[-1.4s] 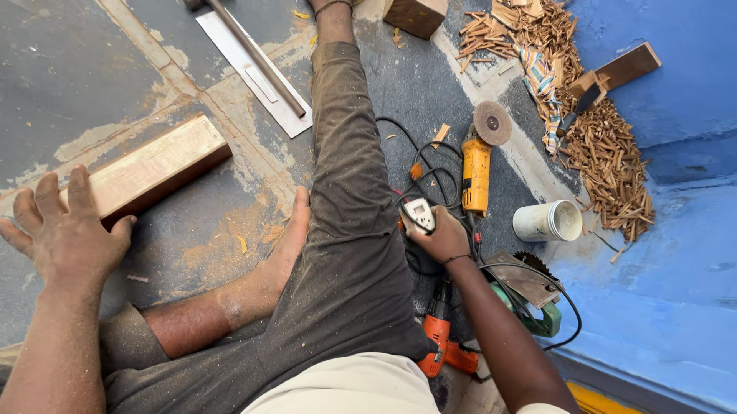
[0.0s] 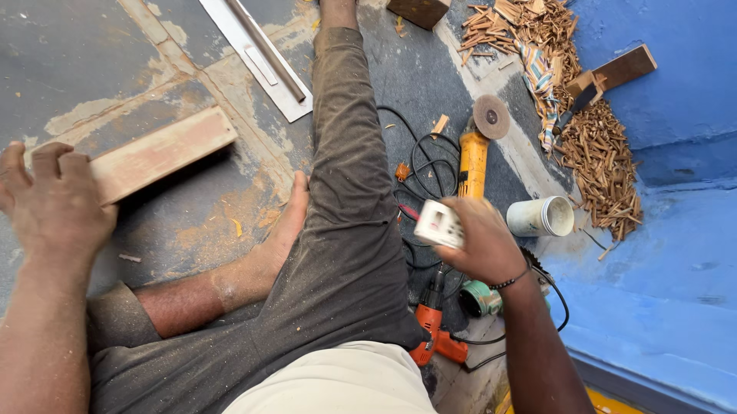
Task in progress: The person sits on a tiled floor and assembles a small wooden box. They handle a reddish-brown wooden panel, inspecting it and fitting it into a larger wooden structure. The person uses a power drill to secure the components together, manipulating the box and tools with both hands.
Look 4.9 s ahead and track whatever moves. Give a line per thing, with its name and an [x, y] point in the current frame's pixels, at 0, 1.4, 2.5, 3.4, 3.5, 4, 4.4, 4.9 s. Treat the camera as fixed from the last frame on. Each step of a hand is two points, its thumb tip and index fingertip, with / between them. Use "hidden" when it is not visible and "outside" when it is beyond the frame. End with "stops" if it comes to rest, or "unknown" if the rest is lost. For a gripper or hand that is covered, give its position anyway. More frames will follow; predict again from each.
wooden box with reddish-brown panels: [136, 168] [136, 224] [142, 215] [130, 237] [129, 241] [146, 234] [156, 237] [165, 238]
white electrical socket box with wires: [440, 225] [314, 170] [316, 178] [293, 180] [293, 182] [292, 173] [296, 184] [298, 186]
left hand: [102, 208]/[79, 168] [150, 261]/[162, 165] [212, 216]/[218, 173] [168, 229]/[193, 198] [169, 228]/[193, 200] [186, 244]/[199, 196] [206, 261]/[209, 200] [210, 261]/[215, 203]
right hand: [439, 253]/[445, 207] [317, 200]/[317, 142] [306, 207]/[310, 154] [293, 209]/[281, 161] [293, 210]/[280, 163] [294, 202]/[276, 152] [300, 209]/[282, 161] [302, 212]/[282, 165]

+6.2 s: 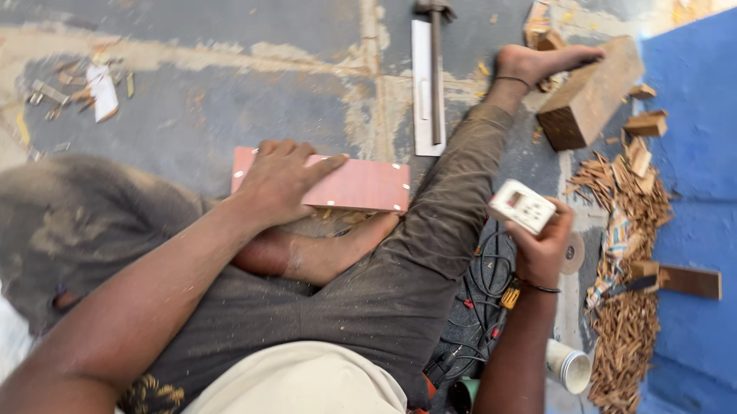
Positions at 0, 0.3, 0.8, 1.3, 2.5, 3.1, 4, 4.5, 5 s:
wooden box with reddish-brown panels: [322, 182] [324, 158] [328, 149] [330, 140] [314, 142] [314, 142] [314, 142] [314, 142] [333, 157]
white electrical socket box with wires: [522, 208] [536, 257] [592, 281] [512, 273] [389, 232] [390, 239] [557, 259] [510, 267] [511, 264]
left hand: [315, 213]/[345, 157] [314, 194]/[339, 129] [317, 186]/[328, 115] [322, 174]/[331, 108] [374, 230]/[373, 214] [379, 239]/[368, 226] [352, 159]/[344, 114] [335, 158]/[341, 134] [291, 195]/[302, 117]
right hand: [508, 222]/[542, 197] [522, 274]/[549, 256] [590, 308]/[567, 268] [540, 285]/[507, 238] [384, 190]/[367, 224] [386, 195]/[365, 216] [579, 260]/[544, 242] [540, 255]/[519, 243] [541, 217]/[534, 211]

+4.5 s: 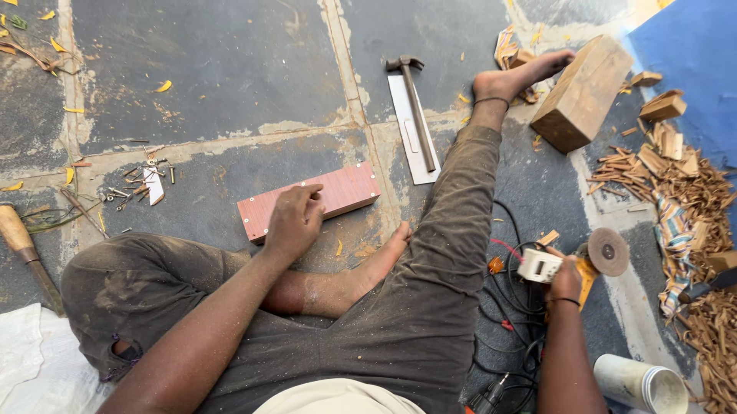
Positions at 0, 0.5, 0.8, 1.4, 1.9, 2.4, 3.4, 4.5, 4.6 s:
wooden box with reddish-brown panels: [311, 200] [318, 207] [315, 198] [301, 180] [300, 174] [307, 172] [299, 172] [291, 171] [289, 171]
white electrical socket box with wires: [539, 267] [532, 262] [527, 258] stops
small white laminate strip: [411, 137] [411, 137] [407, 141] [400, 150] [394, 158] [317, 199] [312, 128] [339, 204] [337, 205]
left hand: [320, 207]/[320, 187] [294, 248]/[288, 183] [288, 232]/[290, 174] [292, 210]/[263, 175] [290, 188]/[276, 184] [303, 208]/[283, 172] [292, 216]/[283, 165] [290, 204]/[266, 180] [289, 202]/[269, 188]
right hand: [573, 247]/[548, 241] [548, 206]/[541, 203] [413, 156]/[416, 148] [406, 156]/[411, 150] [404, 163]/[402, 154] [327, 202]/[327, 196] [313, 131]/[313, 134] [343, 207]/[343, 207] [341, 210]/[342, 210]

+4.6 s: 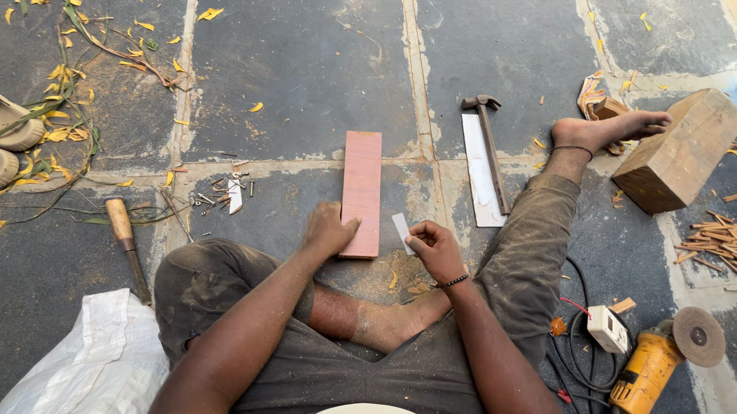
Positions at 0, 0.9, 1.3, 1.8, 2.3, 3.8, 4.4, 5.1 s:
long white laminate sheet: [483, 171] [483, 171] [483, 171] [483, 171] [483, 171] [482, 166] [479, 170] [453, 166]
small white laminate strip: [403, 232] [405, 228] [410, 230] [412, 237] [403, 229] [359, 201] [346, 186] [347, 186]
left hand: [358, 223]/[340, 206] [371, 255]/[377, 248] [392, 236]/[390, 205] [382, 233]/[357, 181] [364, 223]/[354, 194] [349, 201]/[355, 195] [339, 190]/[342, 180] [337, 186]/[342, 176]
right hand: [408, 238]/[408, 238] [409, 232]/[410, 232] [413, 235]/[416, 231] [416, 244]/[418, 237] [405, 234]/[408, 228] [479, 194]/[491, 187] [466, 201]/[507, 182] [437, 221]/[455, 178]

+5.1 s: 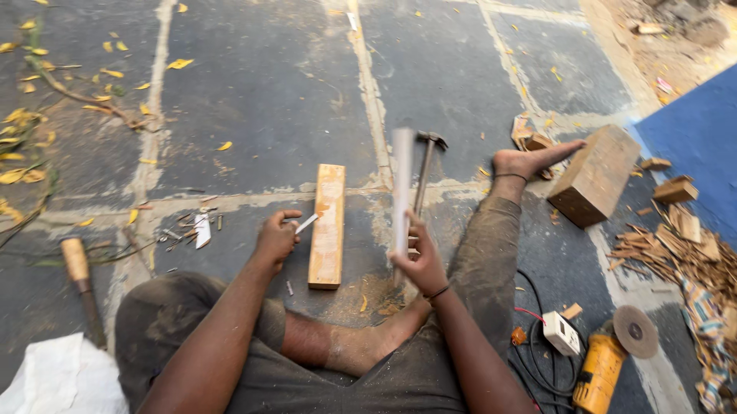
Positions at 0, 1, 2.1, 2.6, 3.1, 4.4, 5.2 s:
long white laminate sheet: [402, 201] [345, 230] [370, 214] [373, 206] [370, 197] [184, 163] [184, 163]
left hand: [296, 224]/[301, 215] [283, 226]/[288, 223] [281, 286]/[277, 271] [279, 259]/[285, 252] [277, 231]/[268, 217] [266, 203]/[231, 207] [314, 257]/[308, 237]
right hand: [391, 255]/[407, 214] [369, 272]/[370, 238] [376, 249]/[392, 224] [378, 240]/[394, 222] [382, 234]/[388, 222] [324, 271]/[337, 225] [335, 300]/[344, 256]

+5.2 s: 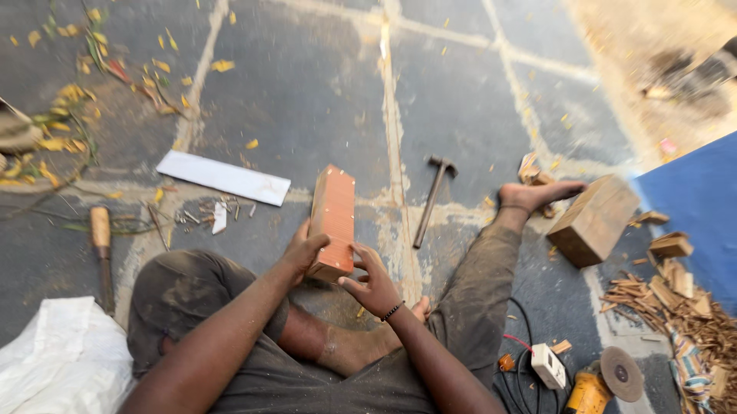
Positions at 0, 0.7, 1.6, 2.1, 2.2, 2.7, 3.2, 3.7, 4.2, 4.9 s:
wooden box with reddish-brown panels: [333, 224] [320, 149] [332, 194] [337, 220] [340, 219] [333, 204] [333, 194] [340, 189] stops
left hand: [326, 239]/[321, 220] [299, 157]/[311, 134] [316, 173]/[334, 181] [319, 181]/[342, 198] [318, 180]/[344, 201] [305, 172]/[339, 197] [301, 177]/[338, 190] [302, 176]/[345, 191] stops
right hand: [341, 281]/[355, 242] [377, 289]/[383, 247] [363, 151]/[328, 158] [365, 161]/[340, 169] [362, 160]/[340, 168] [354, 168]/[350, 157] [323, 209]/[339, 157] [331, 198]/[336, 150] [333, 196]/[338, 154] [337, 197]/[351, 162]

